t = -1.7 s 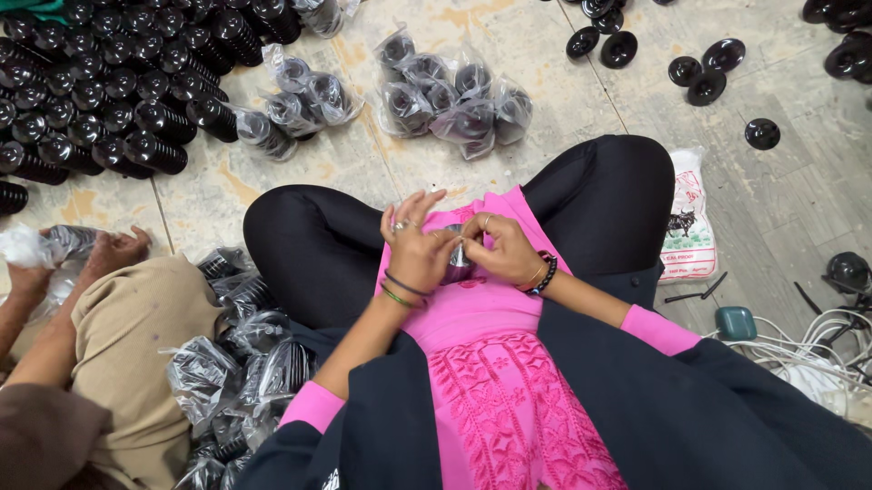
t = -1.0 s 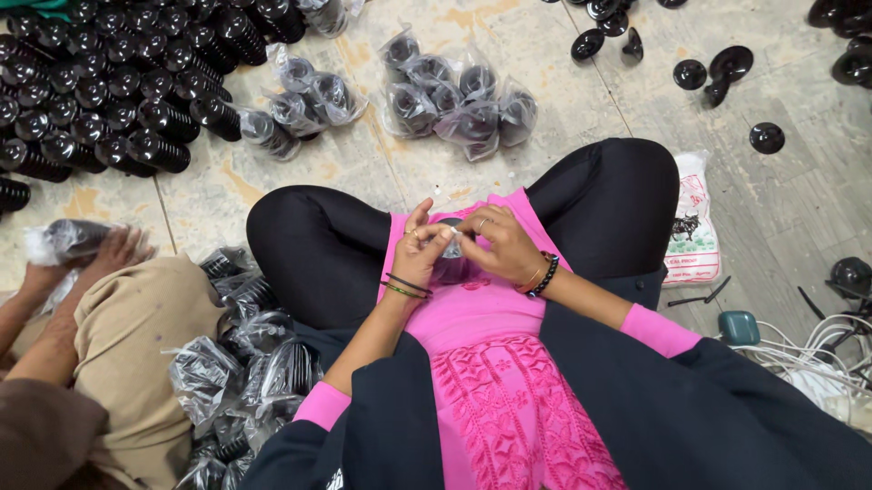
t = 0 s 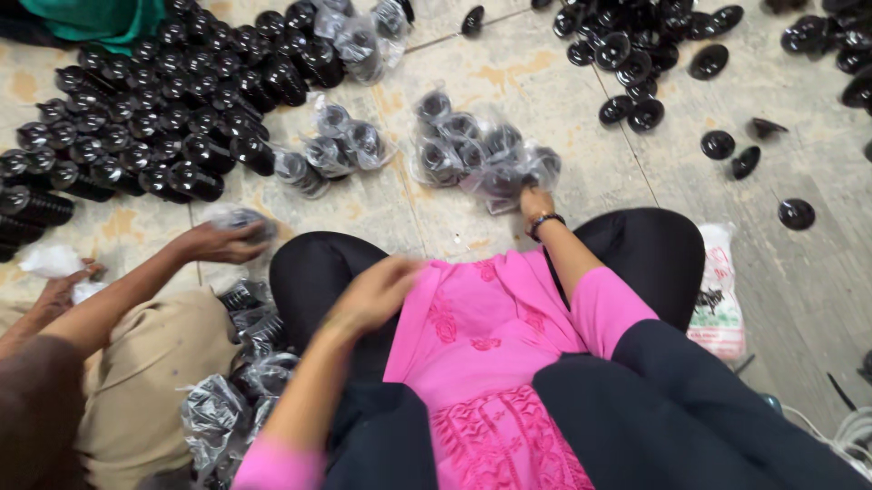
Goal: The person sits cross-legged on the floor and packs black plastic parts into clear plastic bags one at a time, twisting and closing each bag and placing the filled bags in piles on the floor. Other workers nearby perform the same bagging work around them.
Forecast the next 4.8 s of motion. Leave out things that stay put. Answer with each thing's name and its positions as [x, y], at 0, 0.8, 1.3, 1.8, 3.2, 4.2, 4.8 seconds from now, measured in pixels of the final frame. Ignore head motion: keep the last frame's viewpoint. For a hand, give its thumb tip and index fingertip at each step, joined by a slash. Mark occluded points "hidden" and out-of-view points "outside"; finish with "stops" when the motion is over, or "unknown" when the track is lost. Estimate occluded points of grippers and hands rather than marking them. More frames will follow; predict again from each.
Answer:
clear bag of stacked black parts: [503, 182] [466, 208] [452, 279] [457, 310] [447, 340] [452, 326] [468, 337]
left hand: [414, 281]/[418, 271] [444, 192]/[464, 196] [435, 243]/[445, 234] [429, 332]/[442, 322] [434, 351]/[433, 342] [423, 287]/[418, 298] [471, 306]/[466, 308]
right hand: [517, 174]/[519, 188] [491, 193]/[493, 197] [493, 239]/[491, 245] [498, 301]/[492, 294] [457, 305]/[447, 297] [486, 346]/[483, 337] [479, 314]/[480, 316]

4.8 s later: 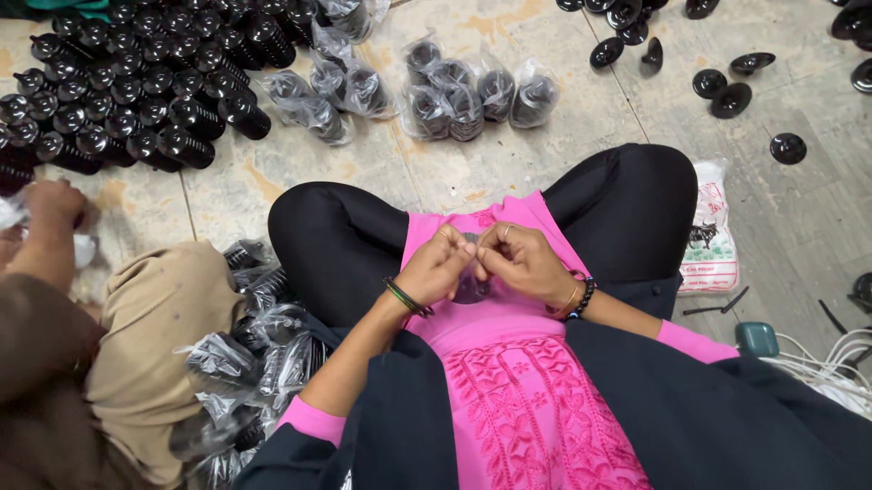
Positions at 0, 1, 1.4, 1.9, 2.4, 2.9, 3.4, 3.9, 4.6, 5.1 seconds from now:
clear bag of stacked black parts: [470, 272] [471, 261] [453, 268] [445, 260] [447, 247] [446, 232] [442, 264] [447, 235] [445, 230] [443, 245]
left hand: [471, 249]/[466, 253] [466, 256]/[460, 253] [456, 254]/[447, 251] [449, 242]/[442, 246] [440, 226]/[436, 227] [442, 231]/[438, 239] [445, 246]/[438, 249] [450, 240]/[439, 245] [447, 229]/[437, 236] [443, 237]/[440, 238]
right hand: [479, 253]/[480, 255] [474, 268]/[452, 231] [466, 246]/[469, 243] [459, 245]/[439, 214] [456, 228]/[459, 229] [456, 241]/[462, 231] [454, 256]/[457, 247] [464, 244]/[465, 235] [453, 231]/[456, 229] [470, 234]/[478, 230]

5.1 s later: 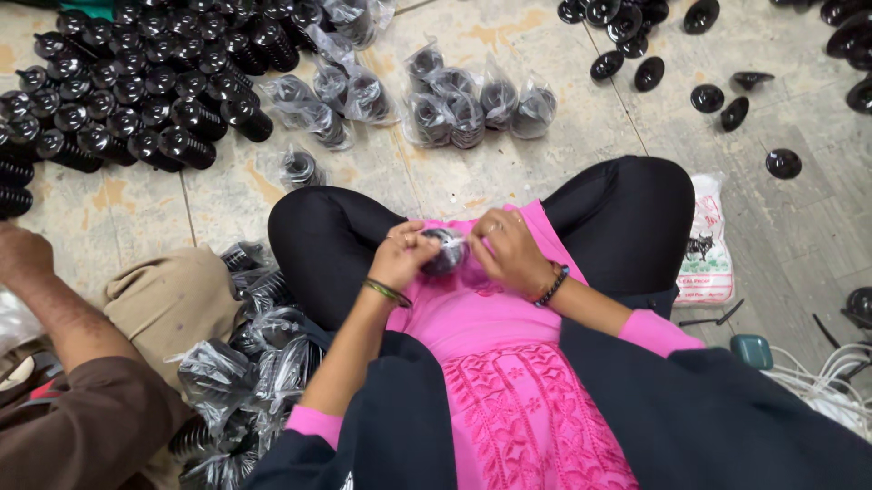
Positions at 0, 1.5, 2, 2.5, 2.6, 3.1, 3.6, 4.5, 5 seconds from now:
clear bag of stacked black parts: [441, 252] [456, 254] [451, 237] [453, 227] [448, 224] hidden hidden hidden hidden
clear bag of stacked black parts: [533, 110] [533, 110] [533, 110] [533, 110] [533, 110] [532, 106] [507, 168] [457, 228] [448, 226]
left hand: [442, 243]/[438, 244] [449, 260]/[446, 255] [449, 248]/[454, 249] [443, 245]/[441, 240] [434, 250]/[430, 248] [293, 383]/[288, 361] [490, 154]/[501, 166] [465, 213]/[467, 208] [467, 258]/[436, 203]
right hand: [469, 241]/[477, 238] [462, 263]/[462, 257] [461, 247]/[462, 239] [461, 244]/[465, 239] [459, 240]/[467, 238] [517, 124]/[546, 71] [497, 188]/[516, 150] [486, 237]/[480, 202] [477, 203]/[481, 185]

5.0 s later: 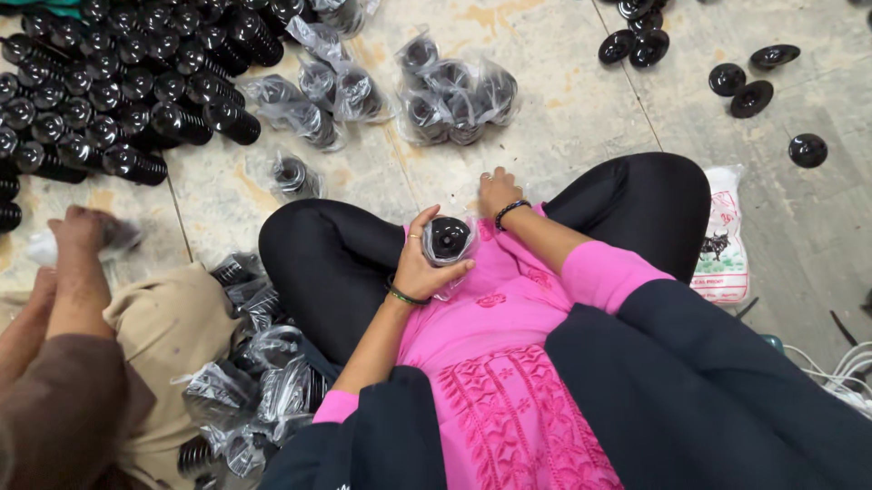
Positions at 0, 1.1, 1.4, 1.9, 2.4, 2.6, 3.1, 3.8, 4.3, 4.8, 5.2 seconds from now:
clear bag of stacked black parts: [447, 242] [447, 249] [456, 254] [456, 257] [444, 256] [444, 254] [446, 260] [447, 277] stops
black plastic disc part: hidden [517, 171] [546, 246] [531, 218] [458, 241] [455, 241] [452, 245] hidden hidden hidden hidden
left hand: [469, 264]/[435, 208] [471, 261]/[444, 213] [476, 270]/[451, 213] [474, 271]/[456, 218] [477, 265]/[459, 215] [476, 263]/[456, 215] [471, 267]/[455, 219] [426, 268]/[422, 263] [419, 239]/[421, 241] [408, 249]/[409, 249] [422, 249]/[417, 254]
right hand: [479, 197]/[483, 178] [523, 166]/[528, 155] [552, 250]/[547, 228] [522, 232]/[530, 184] [480, 261]/[452, 232] [489, 268]/[457, 231] [469, 290]/[453, 248] [475, 296]/[458, 271] [468, 299]/[450, 278] [461, 292]/[447, 258] [440, 297]/[433, 261]

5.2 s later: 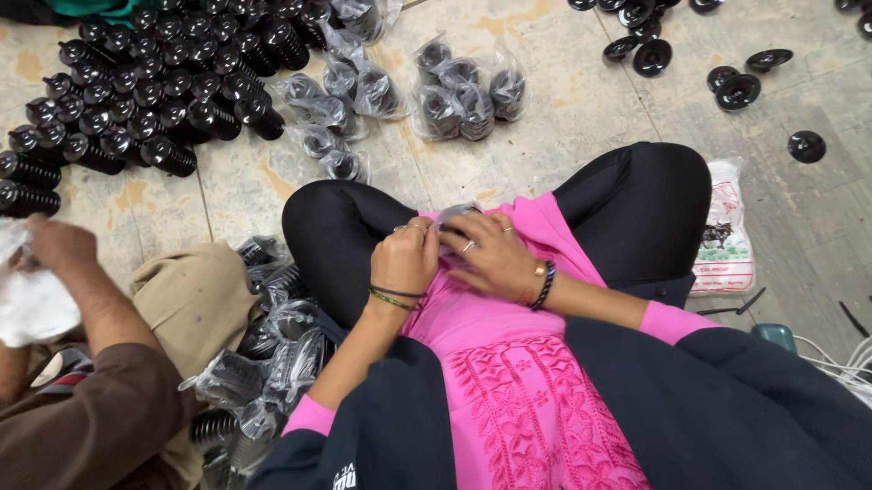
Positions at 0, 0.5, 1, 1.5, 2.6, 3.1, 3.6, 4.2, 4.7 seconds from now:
clear bag of stacked black parts: [455, 231] [444, 239] [454, 262] [466, 252] [488, 246] [503, 232] [485, 250] [506, 259] [515, 255]
left hand: [435, 227]/[429, 232] [406, 231]/[404, 232] [410, 239]/[408, 238] [435, 236]/[428, 233] [464, 252]/[447, 250] [468, 251]/[461, 249] [461, 206]/[473, 226] [509, 255]/[496, 252] [513, 240]/[496, 239]
right hand: [451, 276]/[445, 239] [495, 278]/[506, 265] [488, 288]/[482, 277] [504, 280]/[500, 272] [527, 223]/[533, 216] [540, 218]/[544, 213] [527, 240]/[529, 234] [514, 246]/[513, 237] [518, 224]/[517, 220]

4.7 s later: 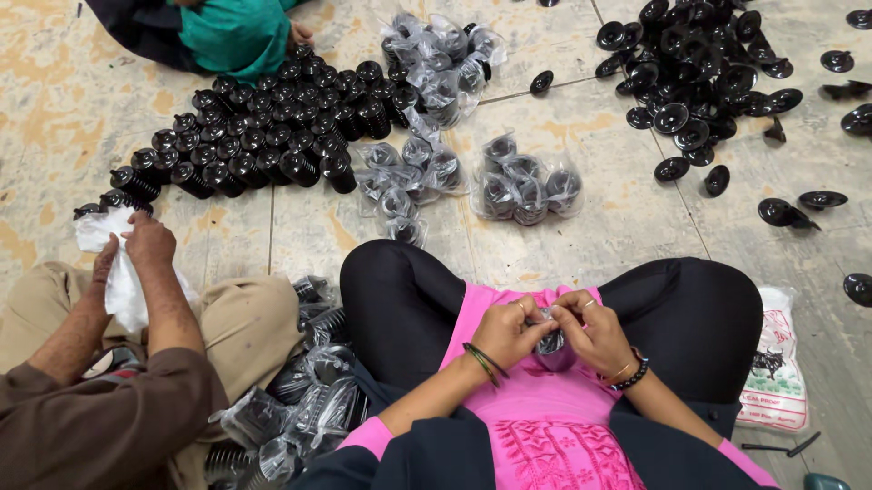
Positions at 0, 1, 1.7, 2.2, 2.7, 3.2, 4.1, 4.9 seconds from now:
clear bag of stacked black parts: [552, 343] [544, 344] [534, 328] [532, 338] [514, 342] [539, 346] [518, 310] [531, 337]
left hand: [552, 328]/[535, 323] [540, 331]/[530, 329] [532, 308]/[523, 306] [529, 317]/[522, 317] [518, 322]/[508, 322] [531, 320]/[526, 319] [510, 313]/[501, 310] [532, 322]/[536, 322]
right hand: [559, 313]/[558, 308] [544, 339]/[527, 306] [534, 313]/[538, 312] [534, 319]/[543, 317] [529, 337]/[528, 330] [541, 316]/[543, 314] [545, 302]/[550, 301] [543, 315]/[548, 315]

